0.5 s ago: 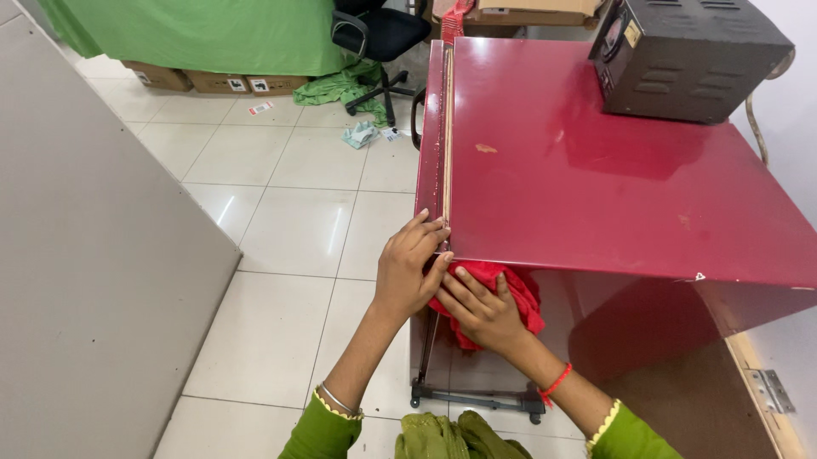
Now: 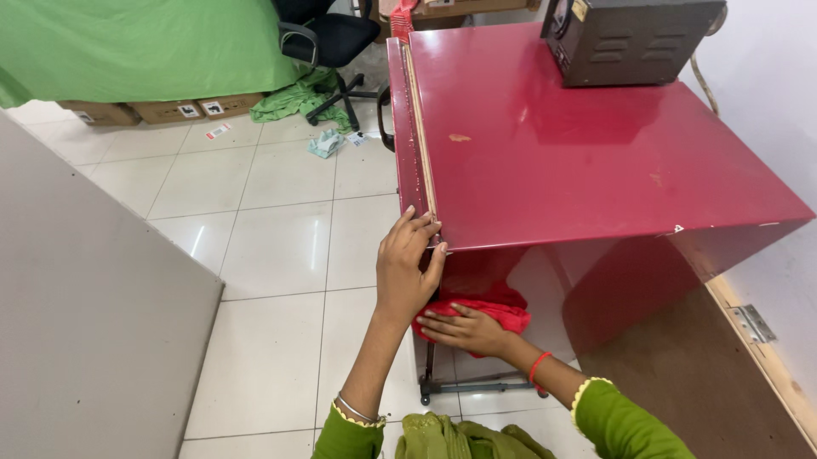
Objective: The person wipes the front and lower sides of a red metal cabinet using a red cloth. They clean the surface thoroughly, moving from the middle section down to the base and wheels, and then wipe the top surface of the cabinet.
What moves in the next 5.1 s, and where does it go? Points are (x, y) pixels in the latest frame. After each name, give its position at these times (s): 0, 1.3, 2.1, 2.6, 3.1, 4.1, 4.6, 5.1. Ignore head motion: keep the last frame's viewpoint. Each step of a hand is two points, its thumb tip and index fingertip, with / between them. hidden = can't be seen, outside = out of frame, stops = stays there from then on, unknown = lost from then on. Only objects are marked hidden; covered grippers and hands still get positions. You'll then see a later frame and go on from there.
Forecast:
red cloth: (475, 319) (705, 257) (625, 263) (685, 267) (656, 253) (430, 269) (448, 309) (432, 326)
left hand: (440, 243)/(437, 225) (591, 239)/(569, 216) (574, 240)/(562, 217) (577, 244)/(567, 221) (585, 253)/(562, 222) (386, 294)/(379, 274) (431, 239)/(425, 212) (438, 231)/(446, 215)
right hand: (446, 331)/(423, 327) (681, 269)/(722, 233) (608, 269)/(600, 239) (686, 261)/(671, 239) (654, 254)/(661, 212) (406, 272)/(410, 227) (393, 312)/(405, 280) (432, 324)/(406, 301)

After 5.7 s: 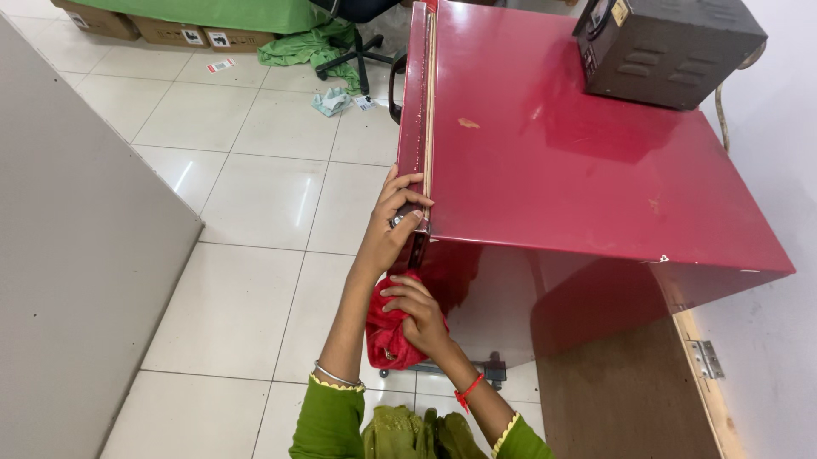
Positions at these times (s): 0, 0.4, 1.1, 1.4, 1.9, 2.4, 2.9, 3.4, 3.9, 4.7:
red cloth: (396, 326) (416, 297) (380, 283) (381, 307) (407, 284) (402, 282) (402, 308) (390, 292) (411, 331) (495, 253)
left hand: (416, 215)/(427, 208) (432, 211)/(439, 205) (420, 214)/(422, 203) (426, 216)/(424, 199) (430, 219)/(430, 201) (434, 222)/(434, 203) (431, 221)/(431, 203) (433, 224)/(433, 204) (427, 219)/(430, 202) (402, 217)/(402, 213)
right hand: (411, 314)/(389, 307) (444, 289)/(437, 272) (397, 275)/(414, 265) (407, 304)/(418, 282) (433, 281)/(455, 270) (392, 260)/(456, 267) (417, 301)/(432, 294) (409, 280)/(428, 265) (429, 305)/(440, 300) (457, 227)/(477, 213)

